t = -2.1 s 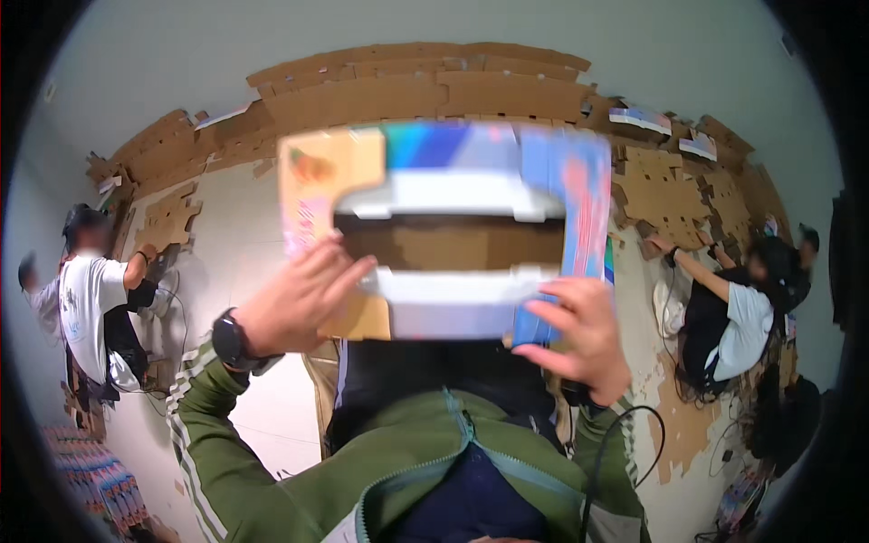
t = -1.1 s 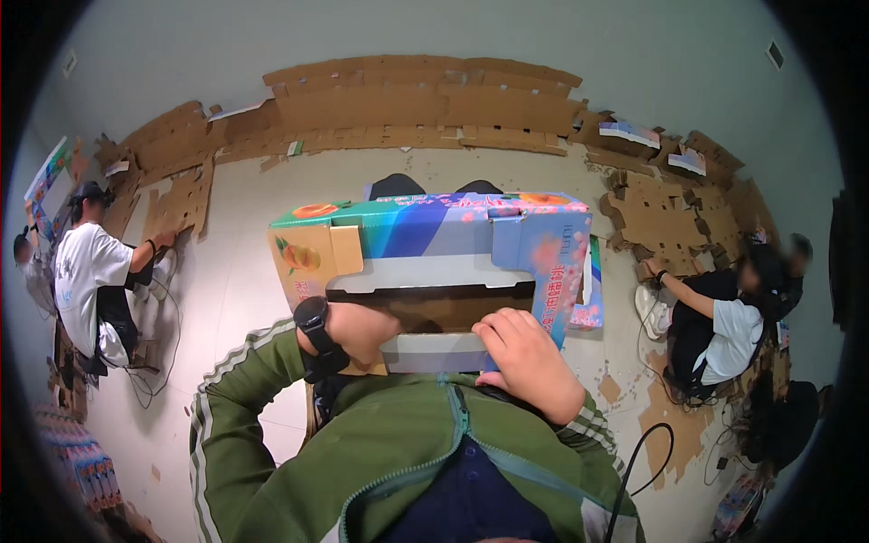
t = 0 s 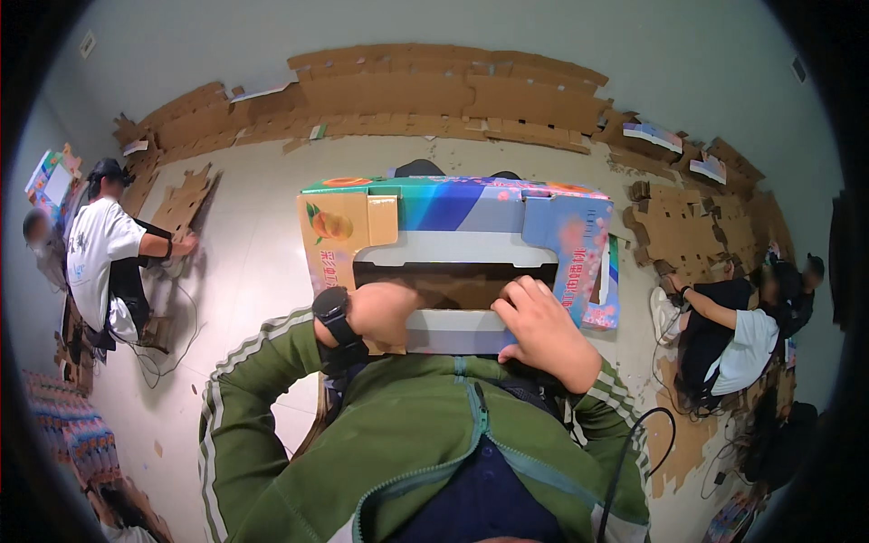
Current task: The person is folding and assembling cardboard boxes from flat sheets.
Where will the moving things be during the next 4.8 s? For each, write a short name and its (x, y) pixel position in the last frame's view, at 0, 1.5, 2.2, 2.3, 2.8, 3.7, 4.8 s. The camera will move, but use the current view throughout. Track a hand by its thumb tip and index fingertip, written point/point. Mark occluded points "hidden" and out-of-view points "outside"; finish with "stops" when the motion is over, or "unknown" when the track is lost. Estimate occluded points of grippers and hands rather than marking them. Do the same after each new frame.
colorful peach-print cardboard box: (455, 269) (456, 265) (434, 253) (440, 253) (452, 265) (450, 257) (456, 235)
left hand: (394, 346)/(406, 324) (388, 313)/(394, 301) (397, 357)/(397, 324) (402, 367)/(398, 333) (402, 347)/(394, 330) (414, 330)/(404, 313) (389, 321)/(387, 295)
right hand: (505, 354)/(501, 310) (489, 355)/(497, 309) (415, 371)/(423, 346) (419, 375)/(410, 352) (412, 363)/(406, 332) (416, 359)/(400, 318) (422, 318)/(421, 295)

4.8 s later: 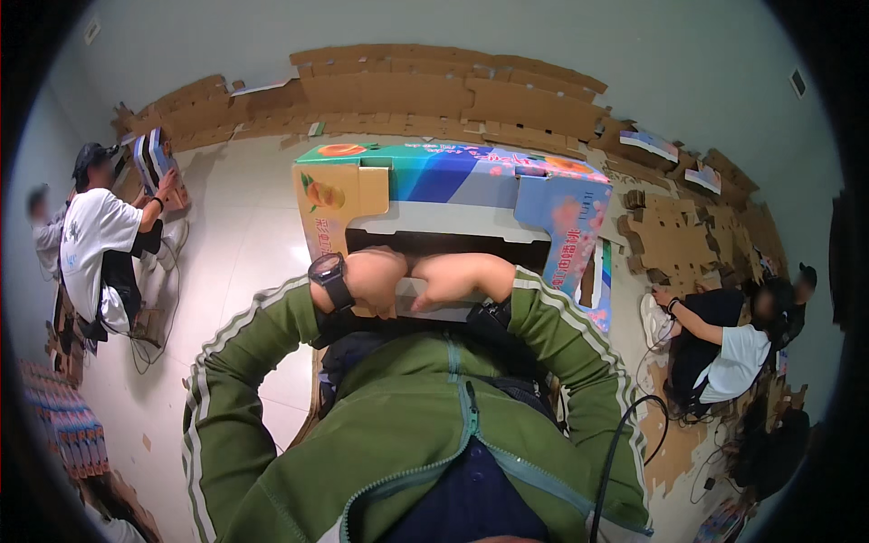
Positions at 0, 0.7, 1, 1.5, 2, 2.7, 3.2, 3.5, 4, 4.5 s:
colorful peach-print cardboard box: (451, 233) (467, 244) (466, 254) (468, 251) (454, 246) (447, 242) (450, 243) (449, 243) (446, 248) (446, 250)
left hand: (382, 317)/(380, 291) (382, 323)/(393, 304) (382, 323)/(393, 294) (381, 318)/(390, 290) (441, 277)/(440, 255) (396, 173)/(403, 165) (405, 173)/(406, 171) (408, 174)/(407, 170) (490, 209)/(494, 205) (498, 209)/(501, 197)
right hand: (415, 315)/(414, 292) (415, 229)/(412, 160) (410, 234)/(412, 155) (421, 234)/(420, 151) (515, 246)/(525, 181) (518, 230)/(516, 178) (516, 230)/(517, 179) (517, 233)/(517, 181) (511, 239)/(512, 184) (510, 238)/(515, 182)

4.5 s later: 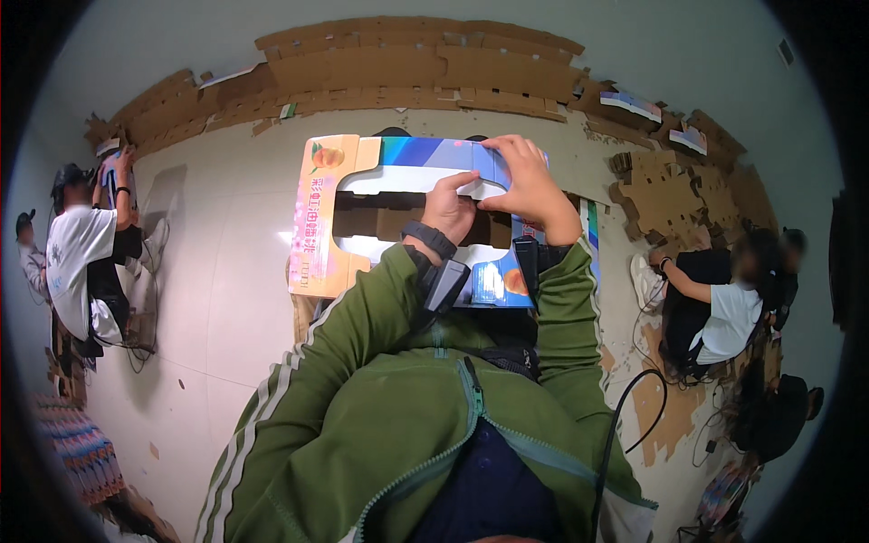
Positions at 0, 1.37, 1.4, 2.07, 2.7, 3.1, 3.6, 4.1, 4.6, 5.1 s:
colorful peach-print cardboard box: (421, 220) (420, 219) (420, 220) (420, 219) (424, 220) (425, 221) (427, 224) (425, 226) (479, 184) (632, 180)
left hand: (473, 173)/(475, 161) (462, 175)/(468, 166) (461, 174)/(468, 164) (460, 169)/(472, 153) (480, 169)/(485, 168) (518, 225)/(495, 246) (515, 247)/(520, 264) (477, 314)/(467, 302) (365, 194)/(352, 188) (310, 179)/(299, 182)
right hand: (488, 203)/(488, 144) (494, 198)/(488, 147) (495, 196)/(488, 146) (502, 185)/(488, 140) (491, 281)/(492, 215) (484, 311)/(496, 245) (479, 318)/(495, 253) (483, 323)/(497, 258) (522, 274)/(547, 222) (619, 208)/(646, 210)

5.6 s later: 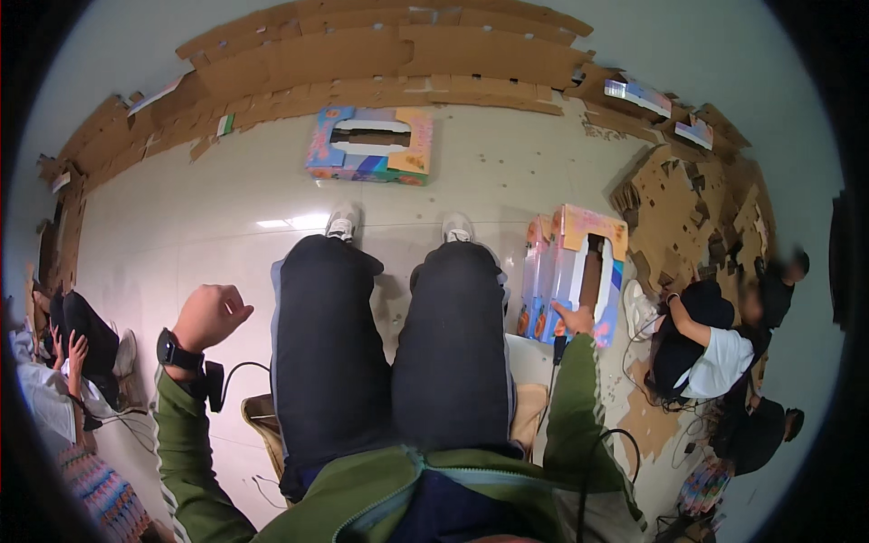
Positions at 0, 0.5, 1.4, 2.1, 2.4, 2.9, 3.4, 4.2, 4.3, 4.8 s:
colorful peach-print cardboard box: (584, 274) (582, 275) (582, 288) outside stops
colorful peach-print cardboard box: (369, 144) (369, 144) (364, 159) (299, 120) (338, 396) (371, 419) (385, 389) (386, 394) (387, 399) (391, 402)
left hand: (246, 309)/(235, 310) (303, 198)/(291, 198) (343, 212)/(340, 178) (270, 238)/(249, 175) (336, 427)/(310, 390) (346, 470)/(339, 438) (346, 417)/(344, 398) (351, 432)/(351, 415) (354, 433)/(352, 417) (346, 427)/(344, 416)
right hand: (555, 304)/(573, 313) (555, 314)/(576, 305) (558, 330)/(578, 312) (582, 280)/(599, 259) (429, 445)/(417, 412) (450, 448)/(448, 433) (466, 444)/(466, 433) (457, 425)/(457, 418) (456, 426)/(456, 419) (458, 426)/(446, 411)

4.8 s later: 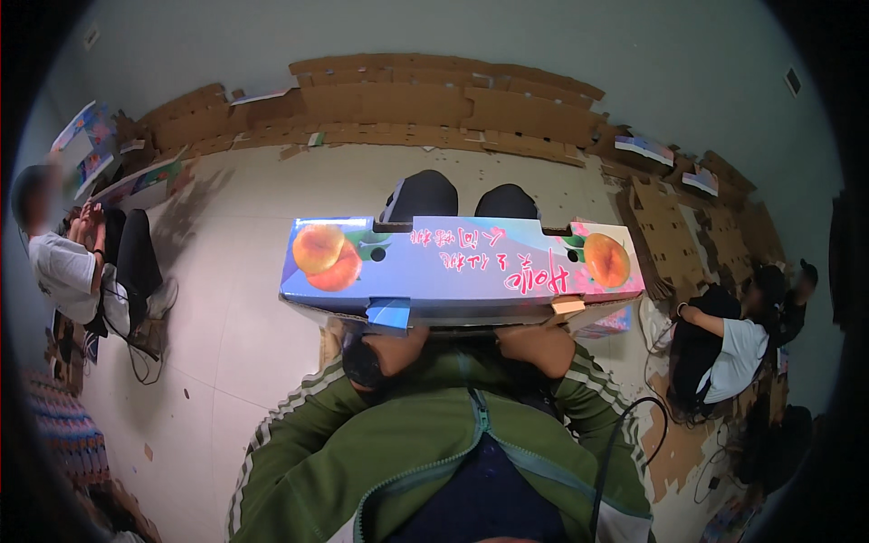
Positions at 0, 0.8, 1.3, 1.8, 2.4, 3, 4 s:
colorful peach-print cardboard box: (462, 274) (462, 257) (464, 257) stops
left hand: (412, 319)/(412, 308) (403, 338)/(407, 320) (410, 330)/(428, 300) (396, 328)/(420, 300) (456, 288)/(459, 250) (402, 215)/(410, 201) (424, 187)/(424, 178)

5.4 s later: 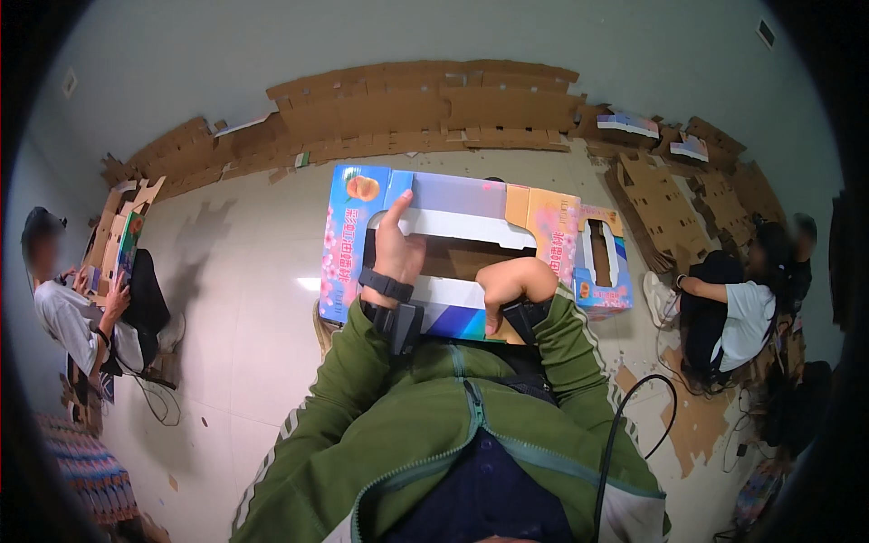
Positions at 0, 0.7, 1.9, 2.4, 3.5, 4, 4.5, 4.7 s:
left hand: (406, 191)/(410, 186) (402, 195)/(406, 186) (387, 330)/(334, 246) (387, 339)/(335, 263) (387, 330)/(340, 256) stops
right hand: (490, 335)/(498, 314) (491, 334)/(499, 309) (418, 310)/(439, 293) (386, 313)/(403, 311) (392, 301)/(399, 289) (412, 231)/(398, 176) (409, 234)/(403, 181) (497, 301)/(486, 251)

